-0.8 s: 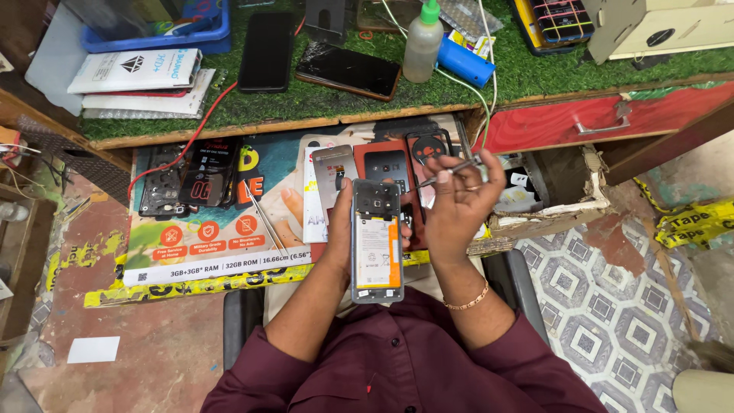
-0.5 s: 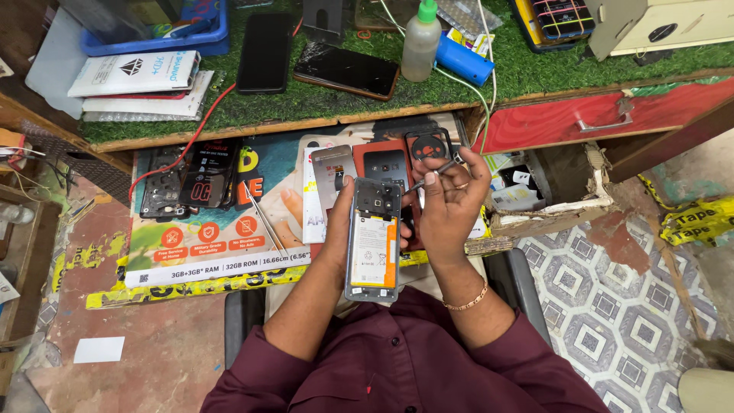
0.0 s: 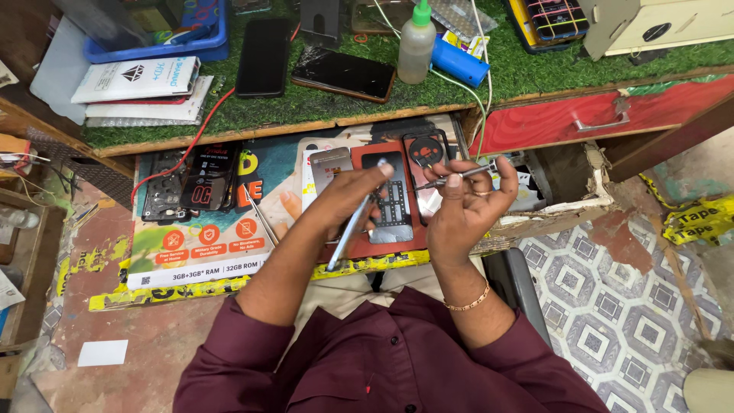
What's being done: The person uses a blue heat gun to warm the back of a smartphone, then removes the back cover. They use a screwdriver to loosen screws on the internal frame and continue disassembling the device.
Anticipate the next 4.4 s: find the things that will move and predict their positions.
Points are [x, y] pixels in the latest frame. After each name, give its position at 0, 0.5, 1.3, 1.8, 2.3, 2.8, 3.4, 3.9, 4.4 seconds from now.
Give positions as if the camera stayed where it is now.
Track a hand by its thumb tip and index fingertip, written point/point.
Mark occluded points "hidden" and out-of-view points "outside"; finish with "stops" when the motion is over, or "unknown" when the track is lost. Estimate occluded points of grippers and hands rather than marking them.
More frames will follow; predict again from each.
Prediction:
opened smartphone with exposed battery: [358, 220] [351, 210] [355, 206] [351, 199] [336, 221] [351, 222] [355, 227] stops
small silver precision screwdriver: [461, 176] [422, 173] [428, 175] [426, 167] [456, 158] [417, 186] [405, 186] [399, 189] [407, 192]
left hand: [389, 165]/[389, 186] [397, 220]/[381, 161] [405, 231]/[389, 137] [401, 226]/[385, 132] [397, 207]/[381, 149] [373, 158]/[401, 178] [374, 170]/[392, 189] [377, 174]/[390, 203] [366, 163]/[391, 174]
right hand: [455, 176]/[498, 159] [409, 184]/[431, 162] [412, 183]/[436, 165] [415, 185]/[438, 166] [454, 169]/[469, 152] [393, 190]/[398, 181] [389, 193]/[395, 185] [388, 194]/[396, 192] [392, 197]/[394, 192]

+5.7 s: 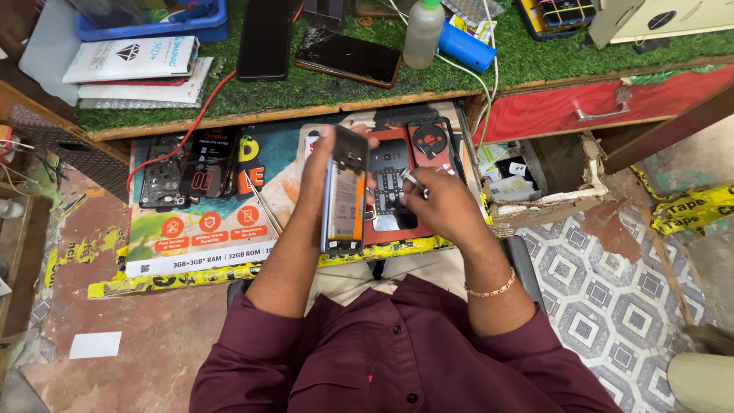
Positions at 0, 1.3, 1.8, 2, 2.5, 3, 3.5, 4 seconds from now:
opened smartphone with exposed battery: [345, 192] [372, 159] [345, 171] [354, 189] [371, 233] stops
small silver precision screwdriver: [417, 186] [439, 195] [404, 225] [432, 189] [442, 150] [437, 150] [435, 151] [428, 164]
left hand: [324, 130]/[362, 129] [315, 129]/[365, 121] [283, 133]/[339, 100] [316, 129]/[368, 115] [348, 169]/[399, 168] [344, 171]/[397, 171] [346, 172]/[396, 172] [349, 173]/[396, 176]
right hand: [404, 202]/[411, 193] [436, 171]/[427, 176] [391, 213]/[384, 210] [421, 204]/[419, 162] [422, 159]/[480, 119] [421, 158]/[471, 121] [410, 164]/[458, 133] [420, 168]/[452, 147]

